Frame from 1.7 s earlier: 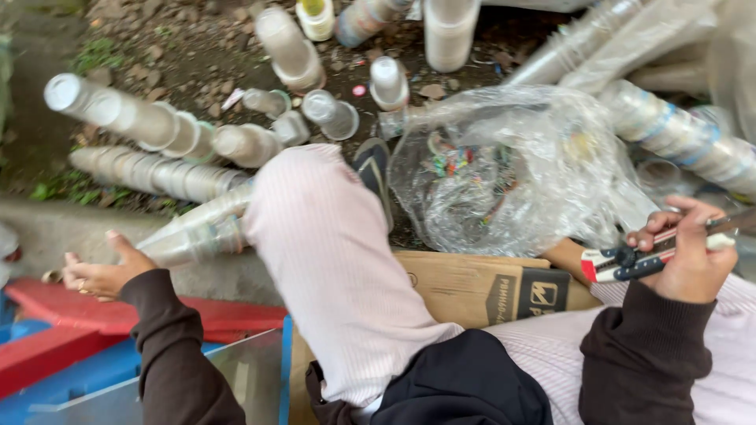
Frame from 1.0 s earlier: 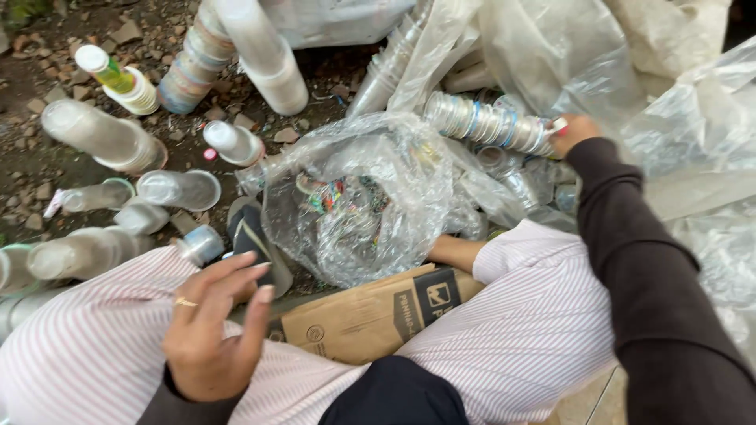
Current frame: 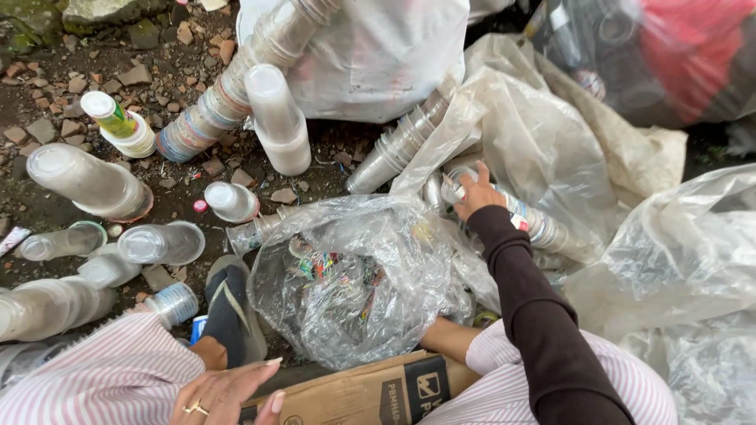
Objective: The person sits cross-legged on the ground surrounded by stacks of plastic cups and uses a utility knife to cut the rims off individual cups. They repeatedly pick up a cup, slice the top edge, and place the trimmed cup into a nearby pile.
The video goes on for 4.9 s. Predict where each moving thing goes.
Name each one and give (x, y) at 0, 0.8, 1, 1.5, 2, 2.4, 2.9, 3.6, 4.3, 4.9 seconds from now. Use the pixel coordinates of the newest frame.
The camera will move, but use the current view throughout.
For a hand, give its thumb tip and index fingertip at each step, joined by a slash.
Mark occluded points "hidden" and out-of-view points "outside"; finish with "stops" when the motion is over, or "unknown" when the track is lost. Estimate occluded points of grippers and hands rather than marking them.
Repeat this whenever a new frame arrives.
red and white utility knife: (515, 220) (480, 208) (472, 205) (495, 214) (511, 188) (588, 213) (484, 323) (507, 216) (468, 313) (399, 348)
clear plastic cup: (461, 187) (462, 214) (469, 203) (478, 199) (494, 185) (549, 165) (407, 331) (405, 322) (402, 311) (332, 295)
clear plastic cup: hidden hidden hidden (478, 190) (493, 173) (563, 154) (414, 297) (482, 233) (475, 241) (475, 241)
left hand: (278, 387)/(270, 365) (262, 394)/(254, 368) (256, 404)/(248, 375) (243, 402)/(236, 377) (286, 398)/(281, 374) (322, 394)/(317, 368) (436, 385)/(392, 314) (406, 347)/(392, 310) (414, 378)/(335, 295) (352, 323)/(342, 307)
right hand: (464, 208)/(463, 181) (455, 236)/(463, 220) (466, 220)/(480, 200) (491, 202)/(493, 190) (491, 194)/(506, 192) (592, 162)/(601, 169) (454, 319)/(440, 312) (498, 226)/(506, 202) (430, 309)/(442, 306) (387, 355)/(397, 334)

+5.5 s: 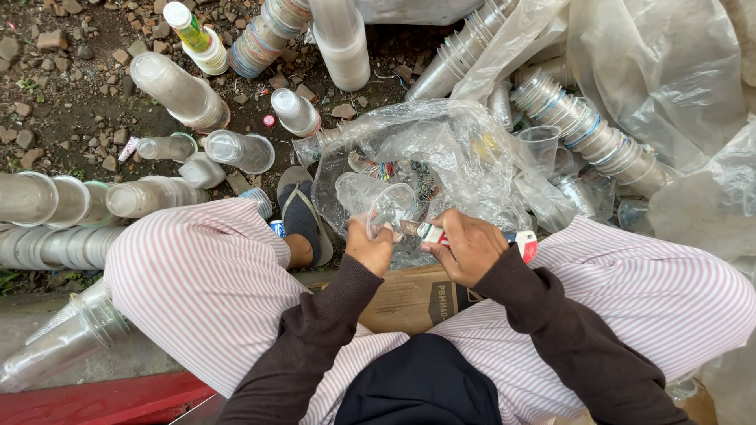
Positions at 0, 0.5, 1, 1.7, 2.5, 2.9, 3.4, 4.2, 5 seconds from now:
red and white utility knife: (443, 235) (501, 191) (464, 221) (431, 233) (426, 219) (450, 228) (451, 230) (450, 228) (464, 217)
clear plastic cup: (378, 203) (382, 223) (408, 205) (398, 203) (395, 217) (408, 214) (415, 216) (405, 213) (402, 220)
left hand: (388, 230)/(376, 216) (386, 242)/(375, 235) (431, 239)/(372, 194) (401, 222)/(408, 217) (404, 240)/(422, 231) (407, 221)/(422, 227) (429, 230)/(414, 255) (428, 227)/(407, 258) (411, 219)/(408, 226)
right hand: (428, 244)/(441, 225) (468, 193)/(487, 164) (431, 217)/(441, 226) (428, 242)/(422, 220) (422, 218)/(429, 208) (444, 234)/(438, 196) (444, 238)/(430, 199) (449, 233)/(437, 194) (463, 210)/(442, 182)

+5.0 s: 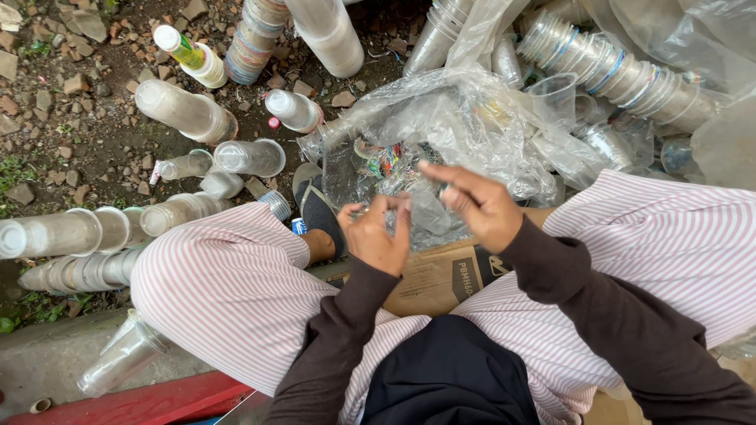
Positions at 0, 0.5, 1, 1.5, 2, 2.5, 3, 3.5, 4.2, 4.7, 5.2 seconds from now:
red and white utility knife: (449, 195) (475, 162) (445, 204) (436, 204) (426, 203) (419, 198) (433, 203) (430, 197) (428, 191) stops
clear plastic cup: (396, 207) (400, 206) (391, 182) (399, 190) (383, 185) (388, 186) (390, 188) (389, 188) (392, 183) (385, 180) (379, 176)
left hand: (405, 205)/(404, 212) (392, 221)/(388, 218) (407, 195)/(406, 203) (416, 199)/(414, 211) (401, 199)/(401, 209) (401, 200)/(405, 204) (411, 192)/(409, 210) (411, 194)/(404, 219) (412, 192)/(410, 205) (404, 191)/(406, 191) (402, 194)/(404, 194)
right hand: (447, 188)/(420, 163) (469, 162)/(452, 136) (438, 220)/(426, 175) (433, 215)/(415, 169) (424, 212)/(407, 167) (421, 205)/(408, 168) (430, 213)/(417, 174) (432, 206)/(411, 172) (428, 191)/(411, 174) (426, 206)/(415, 164) (423, 200)/(411, 162)

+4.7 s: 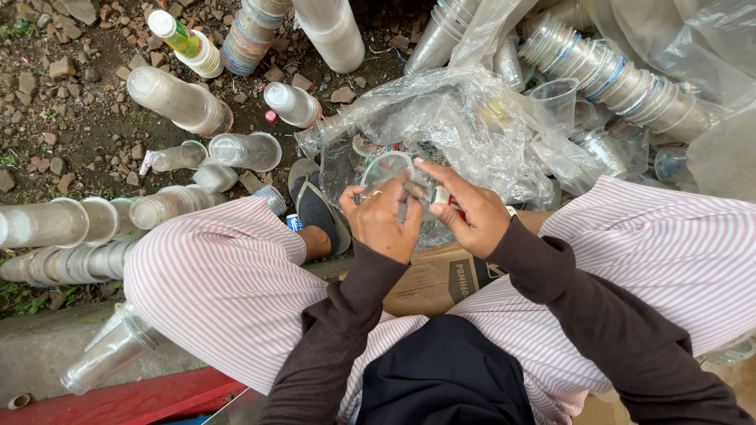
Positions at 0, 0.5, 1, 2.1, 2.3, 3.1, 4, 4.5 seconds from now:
red and white utility knife: (438, 197) (436, 192) (443, 178) (457, 164) (439, 186) (438, 175) (422, 191) (451, 173)
clear plastic cup: (391, 179) (385, 176) (395, 184) (394, 178) (398, 177) (402, 190) (386, 180) (390, 177)
left hand: (410, 191)/(411, 191) (407, 194)/(409, 195) (422, 197)/(412, 214) (409, 200)/(413, 205) (410, 200)/(381, 161) (425, 203)/(431, 215) (410, 196)/(410, 209) (412, 192)/(415, 204)
right hand: (432, 207)/(421, 164) (429, 201)/(417, 162) (449, 174)/(425, 155) (463, 159)/(441, 138) (437, 195)/(426, 163) (438, 179)/(426, 147) (428, 201)/(417, 177) (442, 168)/(425, 149)

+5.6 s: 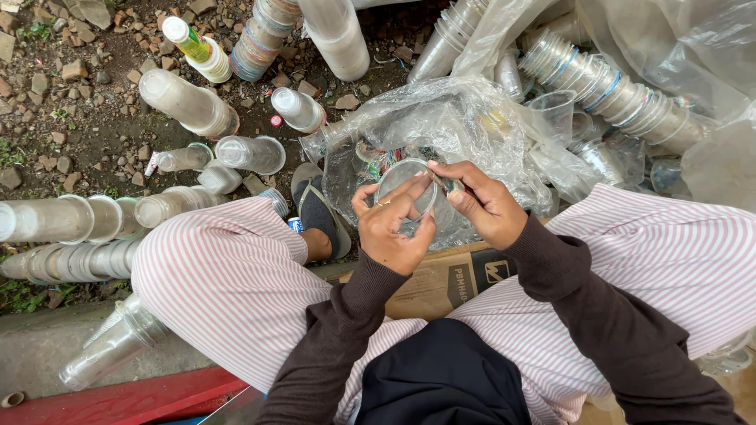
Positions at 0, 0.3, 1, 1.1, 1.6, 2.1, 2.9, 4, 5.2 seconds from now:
red and white utility knife: (451, 187) (445, 195) (442, 204) (440, 205) (443, 204) (441, 201) (436, 185) (435, 209) (444, 203)
clear plastic cup: (406, 190) (402, 190) (390, 178) (392, 178) (391, 180) (387, 182) (399, 189) (394, 186) (401, 185)
left hand: (430, 209)/(421, 232) (430, 191)/(418, 196) (416, 191)/(412, 195) (418, 196)/(416, 197) (418, 199)/(416, 201) (415, 198)/(416, 188) (433, 202)/(434, 200) (421, 202)/(417, 211) (419, 198)/(417, 204)
right hand: (451, 191)/(431, 169) (442, 199)/(425, 180) (432, 215)/(423, 167) (436, 218)/(425, 175) (438, 214)/(428, 168) (436, 214)/(425, 167) (438, 187)/(430, 174) (430, 221)/(417, 182) (439, 212)/(432, 171)

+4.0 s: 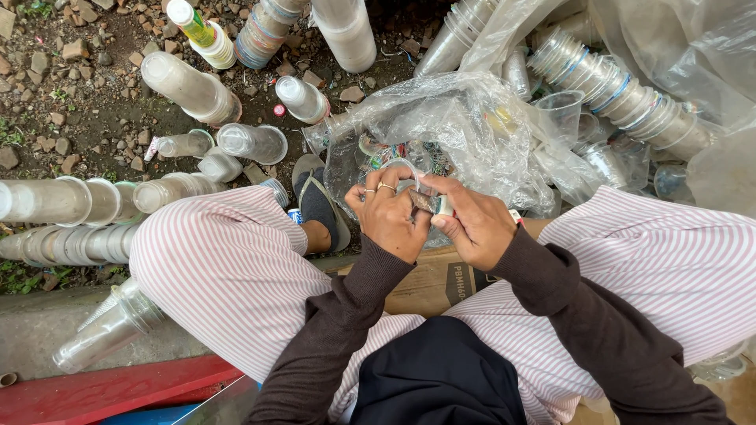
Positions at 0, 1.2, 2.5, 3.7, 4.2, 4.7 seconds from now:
red and white utility knife: (441, 205) (450, 200) (442, 206) (455, 200) (451, 191) (449, 184)
right hand: (435, 218)/(423, 178) (444, 209)/(438, 168) (439, 214)/(427, 182) (451, 206)/(439, 164) (450, 196)/(430, 172) (453, 189)/(430, 163)

